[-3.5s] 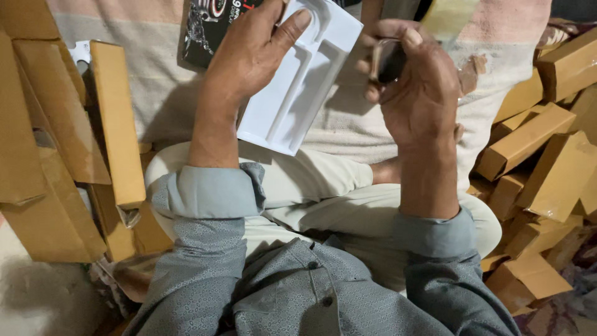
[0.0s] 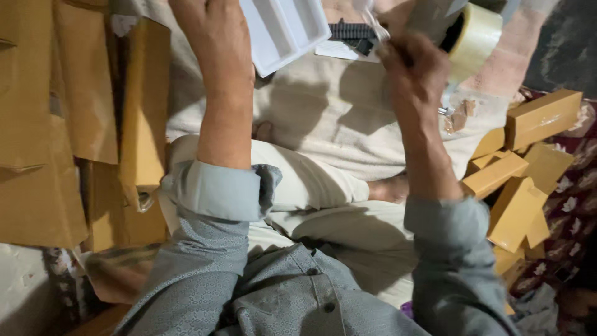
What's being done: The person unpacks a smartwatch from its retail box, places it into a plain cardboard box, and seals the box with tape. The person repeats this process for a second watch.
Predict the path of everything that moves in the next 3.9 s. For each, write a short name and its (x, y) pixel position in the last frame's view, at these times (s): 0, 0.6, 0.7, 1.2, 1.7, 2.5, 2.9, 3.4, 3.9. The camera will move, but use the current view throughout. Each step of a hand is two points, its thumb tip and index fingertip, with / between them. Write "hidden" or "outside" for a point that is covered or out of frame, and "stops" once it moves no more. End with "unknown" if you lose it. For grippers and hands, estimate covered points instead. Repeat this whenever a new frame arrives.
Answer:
white plastic box tray: (280, 28) (385, 67) (387, 71) (347, 50) (302, 38) (301, 32) (304, 37) (311, 32) (341, 49)
white charging cable: (375, 22) (381, 67) (376, 70) (320, 48) (270, 22) (266, 17) (269, 23) (284, 28) (324, 53)
black ribbed watch strap: (349, 31) (349, 31) (349, 31) (349, 31) (349, 31) (342, 71) (335, 89) (370, 90) (359, 48)
left hand: outside (353, 35)/(355, 37) (356, 40)/(360, 48) (326, 13)/outside outside outside outside outside/(266, 4) (330, 5)/(330, 4)
right hand: (384, 51)/(387, 43) (391, 94)/(387, 89) (387, 94)/(387, 89) (400, 85)/(399, 99) (375, 58)/(379, 44) (347, 79)/(364, 70) (361, 47)/(369, 40) (372, 92)/(379, 85) (371, 34)/(378, 30)

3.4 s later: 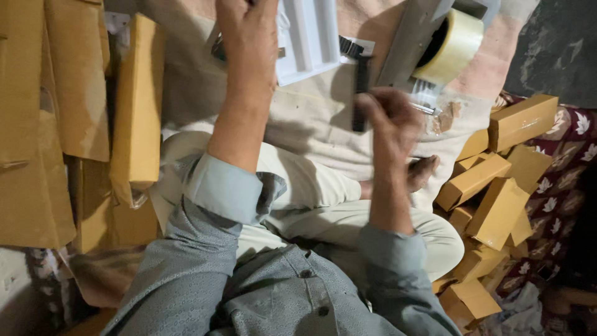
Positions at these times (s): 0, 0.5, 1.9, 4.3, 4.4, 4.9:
white plastic box tray: (306, 37) (334, 53) (309, 40) (299, 50) (301, 52) (338, 71)
white charging cable: (281, 33) (318, 56) (289, 23) (279, 32) (284, 34) (327, 67)
black ribbed watch strap: (360, 93) (351, 53) (320, 31) (311, 51) (313, 53) (351, 74)
black watch strap with buckle: (351, 48) hidden (369, 25) (313, 30) (316, 31) (358, 41)
white QR code leaflet: (362, 48) (362, 48) (362, 48) (325, 91) (343, 80) (382, 68)
left hand: outside/(264, 9) (325, 13)/(324, 12) outside/(265, 18) (288, 5)/(269, 20) (286, 3)/(267, 20) (331, 33)/(331, 31)
right hand: (362, 95)/(369, 88) (362, 40)/(369, 37) (370, 50)/(378, 50) (332, 88)/(340, 82) (350, 83)/(351, 76) (390, 80)/(387, 81)

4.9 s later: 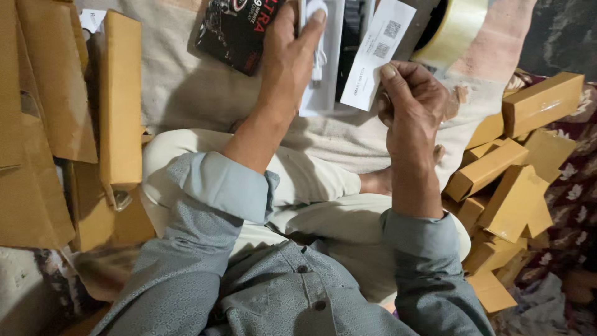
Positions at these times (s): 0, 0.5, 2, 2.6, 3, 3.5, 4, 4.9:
white plastic box tray: (331, 58) (351, 57) (397, 47) (414, 62) (418, 56) hidden hidden hidden
white charging cable: (319, 54) hidden (383, 33) hidden hidden hidden hidden hidden
black ribbed watch strap: (345, 61) (356, 94) (371, 90) (365, 93) (365, 90) hidden hidden hidden
black watch strap with buckle: (352, 23) (378, 33) (417, 53) (413, 60) (415, 58) hidden hidden hidden
white QR code leaflet: (377, 54) (353, 51) (382, 52) (362, 79) (381, 57) hidden hidden hidden
black Ultra smartwatch box (printed lid): (235, 30) (235, 30) outside (410, 24) (412, 22) (439, 39) (436, 30) (400, 1)
left hand: (321, 16)/(322, 13) (342, 13)/(341, 21) (304, 2)/outside (402, 67)/outside (402, 60)/outside (389, 114)/(452, 2) (349, 94)/(430, 22) outside
right hand: (388, 67)/(385, 68) (370, 59)/(378, 45) (413, 48)/(410, 36) (412, 55)/(404, 44) (404, 58)/(404, 46) (435, 52)/(425, 33) (481, 36)/(435, 23) (421, 49)/(411, 39)

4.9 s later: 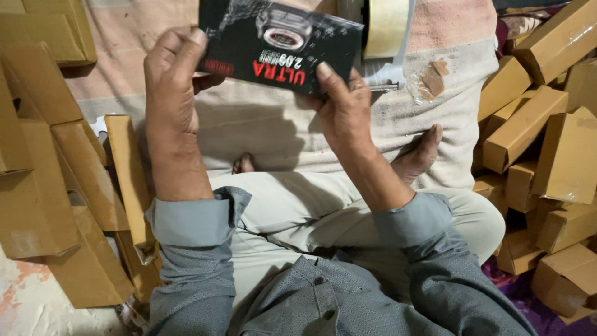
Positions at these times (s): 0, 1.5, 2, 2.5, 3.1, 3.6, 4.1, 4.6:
black Ultra smartwatch box (printed lid): (278, 47) (251, 87) (269, 76) (266, 90) (283, 79) stops
plain brown cardboard box: (11, 126) (11, 126) (11, 126) (11, 126) (11, 126) (11, 126) (195, 221) (317, 197)
left hand: (204, 31)/(208, 31) (237, 46)/(221, 32) (262, 63)/(240, 40) (245, 65)/(218, 48) (22, 167)/(32, 162) outside/(44, 95) (154, 279)/(162, 255) (268, 155)/(264, 130)
right hand: (326, 69)/(319, 63) (273, 121)/(271, 109) (290, 105)/(289, 100) (282, 154)/(295, 163) (277, 149)/(290, 154) (299, 171)/(300, 164) (318, 203)/(324, 156) (335, 185)/(325, 159)

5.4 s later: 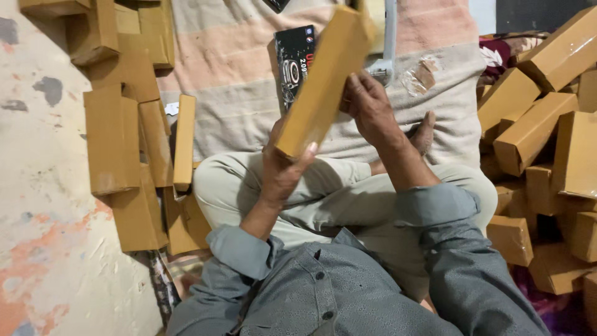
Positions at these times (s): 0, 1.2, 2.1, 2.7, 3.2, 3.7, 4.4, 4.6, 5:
black Ultra smartwatch box (printed lid): (296, 67) (296, 67) (296, 67) (307, 68) (316, 9) (272, 39) hidden hidden hidden
plain brown cardboard box: (323, 82) (334, 131) (320, 99) (239, 74) (254, 91) (283, 113) (278, 109) (277, 110) (289, 111)
left hand: (312, 150)/(294, 117) (310, 114)/(300, 94) (293, 73)/(302, 60) (205, 40)/(212, 42) (227, 40)/(251, 50) (263, 45)/(284, 69) (271, 52)/(288, 53) (269, 47)/(286, 60) (271, 53)/(268, 45)
right hand: (352, 72)/(337, 76) (359, 84)/(352, 95) (372, 72)/(354, 69) (308, 71)/(335, 47) (352, 7)/outside (295, 58)/outside (289, 79)/(307, 59) (291, 82)/(306, 72) (309, 60)/(314, 53)

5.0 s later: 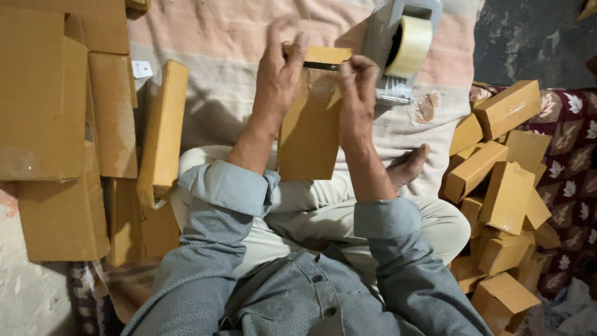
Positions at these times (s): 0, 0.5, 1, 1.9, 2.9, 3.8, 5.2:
plain brown cardboard box: (312, 117) (314, 124) (332, 126) (355, 156) (350, 149) (340, 151) (348, 113)
strip of clear tape: hidden hidden hidden (409, 77) (400, 100) (369, 112) (340, 121)
left hand: (305, 39)/(297, 25) (322, 53)/(311, 70) (354, 94)/(350, 70) (372, 117)/(370, 108) (376, 114)/(368, 101) (361, 113)/(352, 92) (342, 123)/(350, 90)
right hand: (347, 63)/(350, 56) (360, 68)/(346, 75) (380, 86)/(383, 74) (407, 68)/(407, 81) (404, 106)/(396, 119) (380, 114)/(374, 125) (352, 115)/(349, 130)

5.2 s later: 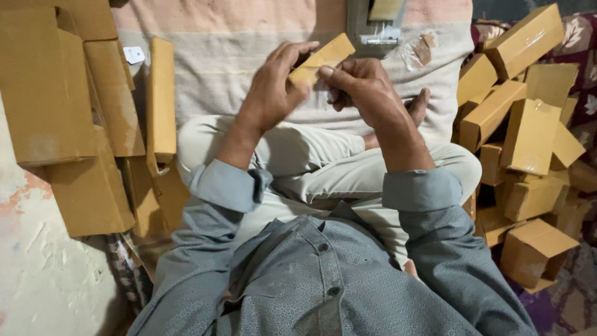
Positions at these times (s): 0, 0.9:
left hand: (313, 76)/(315, 41) (334, 51)/(316, 53)
right hand: (326, 69)/(328, 88) (316, 89)/(322, 93)

